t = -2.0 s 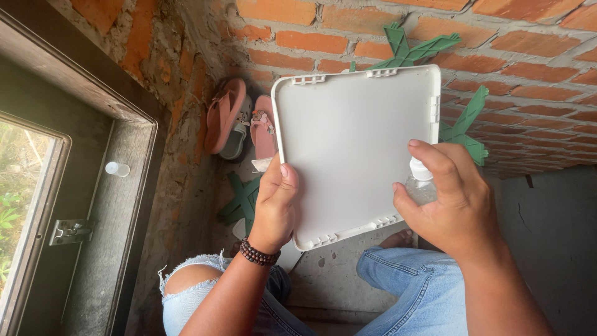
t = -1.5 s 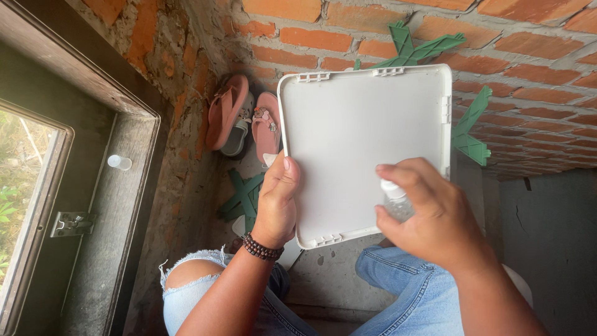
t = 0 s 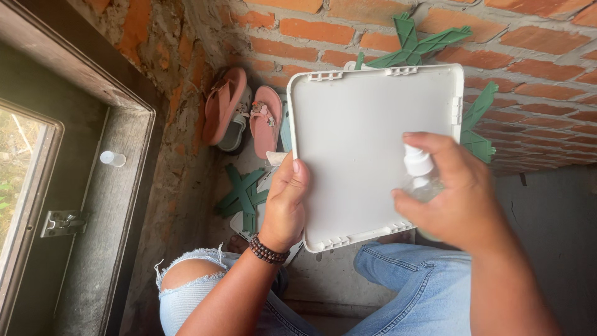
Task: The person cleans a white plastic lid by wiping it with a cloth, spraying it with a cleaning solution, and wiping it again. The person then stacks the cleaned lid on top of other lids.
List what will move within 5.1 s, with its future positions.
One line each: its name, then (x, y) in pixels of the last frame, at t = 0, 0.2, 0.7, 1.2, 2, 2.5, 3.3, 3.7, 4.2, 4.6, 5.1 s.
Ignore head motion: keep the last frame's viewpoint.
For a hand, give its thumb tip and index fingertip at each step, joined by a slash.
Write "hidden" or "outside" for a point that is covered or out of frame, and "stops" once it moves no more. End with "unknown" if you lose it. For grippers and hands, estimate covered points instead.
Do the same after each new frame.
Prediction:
white square plastic lid: (375, 156) (367, 151) (358, 148) (305, 114) (320, 114) (354, 133) (347, 141) (367, 155) (369, 168) (352, 150) (372, 166)
clear spray bottle with white nozzle: (426, 191) (467, 184) (441, 212) (458, 211) (357, 228) (354, 238) stops
beige cleaning cloth: (276, 158) hidden hidden hidden hidden hidden (479, 186) (542, 171) (373, 200) (419, 177) (442, 146)
left hand: (299, 161)/(322, 146) (289, 158)/(312, 141) (273, 145)/(304, 139) (216, 132)/(249, 113) (218, 129)/(254, 118) (252, 132)/(289, 125) (237, 134)/(282, 118) (281, 144)/(321, 128) (294, 149)/(322, 147) (278, 143)/(306, 123) (303, 158)/(323, 137)
right hand: (397, 192)/(410, 142) (427, 181)/(455, 128) (408, 224)/(419, 171) (448, 217)/(472, 164) (345, 232)/(358, 220) (343, 190)/(351, 183) (496, 186)/(480, 181) (520, 198)/(552, 161) (345, 226)/(318, 220) (421, 174)/(405, 163) (480, 124)/(480, 109)

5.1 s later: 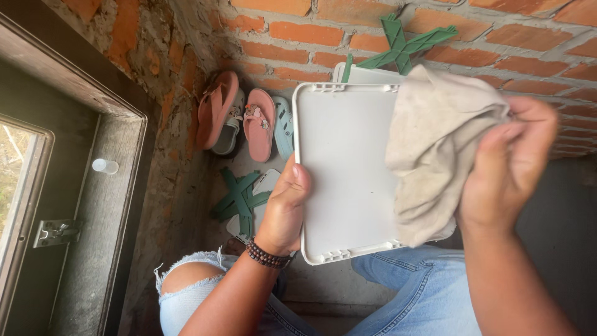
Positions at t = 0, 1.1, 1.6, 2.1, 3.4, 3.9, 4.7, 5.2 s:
white square plastic lid: (371, 170) (349, 147) (351, 149) (382, 177) (338, 142) (329, 121) (300, 106) (331, 148)
beige cleaning cloth: (440, 149) (334, 198) (403, 122) (363, 142) (338, 210) (390, 177) (483, 179) (406, 172)
left hand: (301, 164)/(321, 141) (280, 162)/(300, 141) (286, 176)/(306, 156) (342, 196)/(347, 177) (281, 163)/(296, 147) (256, 157)/(274, 137) (211, 149)/(237, 135) (269, 153)/(290, 147)
right hand: (478, 126)/(478, 110) (346, 207)/(328, 201) (420, 130)/(428, 101) (359, 152)/(373, 124) (330, 228)/(310, 220) (424, 179)/(392, 177) (503, 170)/(497, 138) (457, 157)/(426, 142)

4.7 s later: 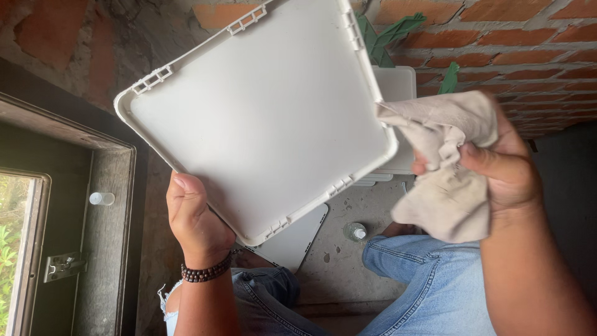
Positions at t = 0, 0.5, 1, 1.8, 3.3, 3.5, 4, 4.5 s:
white square plastic lid: (263, 117) (301, 153) (317, 162) (324, 157) (347, 198) (344, 197) (344, 203) (354, 198)
beige cleaning cloth: (448, 163) (379, 165) (359, 180) (463, 169) (348, 204) (342, 197) (365, 198) (348, 193)
left hand: (181, 171)/(207, 154) (240, 167)/(263, 157) (261, 170)/(279, 158) (257, 170)/(275, 154) (312, 193)/(314, 173) (300, 189)/(309, 170) (314, 198)/(318, 178) (289, 183)/(310, 170)
right hand: (464, 152)/(457, 120) (424, 144)/(394, 133) (357, 169)/(355, 151) (479, 154)/(458, 139) (335, 183)/(333, 184) (325, 205)/(324, 207) (357, 148)/(341, 131) (322, 206)/(319, 207)

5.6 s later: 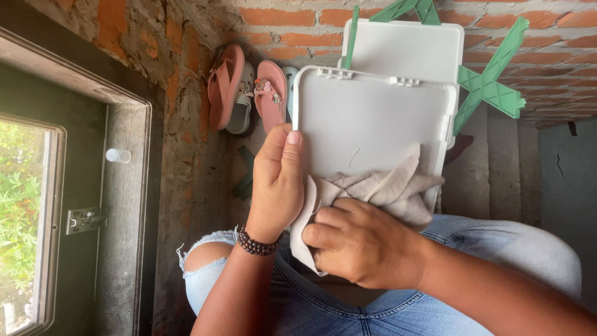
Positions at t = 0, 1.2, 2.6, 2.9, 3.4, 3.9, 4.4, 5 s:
white square plastic lid: (371, 159) (314, 97) (375, 122) (345, 113) (312, 82) (297, 76) (327, 88) (334, 102)
beige cleaning cloth: (364, 198) (354, 164) (363, 177) (406, 157) (395, 144) (492, 110) (458, 127) (505, 119)
left hand: (296, 135)/(309, 142) (234, 147)/(253, 138) (313, 171)/(307, 161) (284, 169)/(284, 159) (228, 155)/(240, 148) (193, 146)/(220, 149) (242, 158)/(253, 142) (229, 156)/(257, 113)
right hand: (322, 264)/(328, 260) (332, 223)/(310, 218) (345, 127)/(335, 102) (402, 83)/(400, 65) (375, 196)/(365, 198) (545, 72)/(545, 34) (464, 86)/(466, 69) (535, 89)/(536, 72)

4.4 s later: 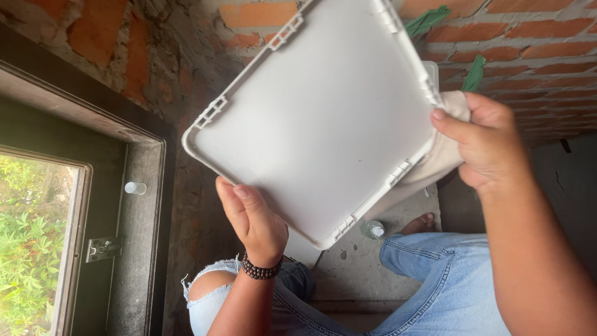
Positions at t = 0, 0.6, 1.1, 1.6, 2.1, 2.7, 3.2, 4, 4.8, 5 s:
white square plastic lid: (315, 121) (320, 134) (369, 169) (367, 177) (352, 172) (364, 181) (361, 179) (388, 183) (367, 204) (374, 204)
beige cleaning cloth: (437, 149) (469, 142) (361, 178) (354, 178) (392, 189) (429, 176) (420, 170) (419, 149) (364, 171) (377, 157)
left hand: (242, 185)/(252, 170) (231, 184)/(256, 146) (310, 195)/(319, 167) (302, 192)/(314, 167) (271, 186)/(295, 161) (290, 207)/(303, 176) (282, 206)/(292, 175) (333, 232)/(340, 182) (328, 192)/(331, 161) (337, 190)/(335, 168)
right hand: (436, 113)/(437, 99) (489, 116)/(488, 102) (374, 176)/(354, 163) (362, 178)/(344, 169) (399, 148)/(397, 141) (450, 121)/(436, 107) (435, 131)/(418, 117) (426, 140)/(420, 130) (338, 191)/(336, 179) (366, 153)/(343, 142)

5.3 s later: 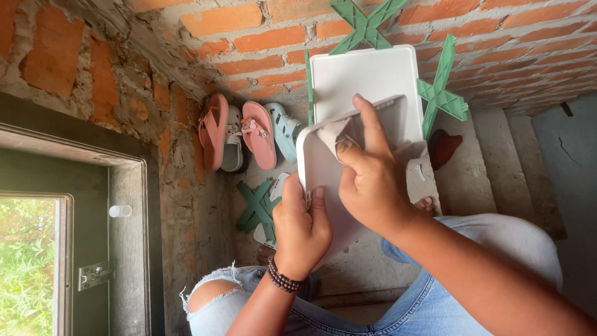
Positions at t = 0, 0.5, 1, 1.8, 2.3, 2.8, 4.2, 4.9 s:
white square plastic lid: (350, 182) (353, 173) (321, 161) (340, 170) (343, 174) (341, 179) (334, 173) (336, 209)
beige cleaning cloth: (345, 145) (347, 159) (365, 167) (382, 163) (389, 174) (389, 165) (420, 176) (334, 177)
left hand: (320, 189)/(312, 173) (320, 195)/(310, 178) (287, 187)/(275, 174) (311, 206)/(297, 196) (311, 207)/(300, 199) (324, 217)/(317, 183) (251, 223)/(237, 157) (306, 192)/(303, 169)
right hand: (350, 156)/(330, 143) (343, 166)/(313, 150) (367, 129)/(361, 116) (374, 118)/(360, 97) (381, 119)/(370, 100) (386, 125)/(368, 123) (402, 128)/(394, 114) (345, 183)/(331, 180)

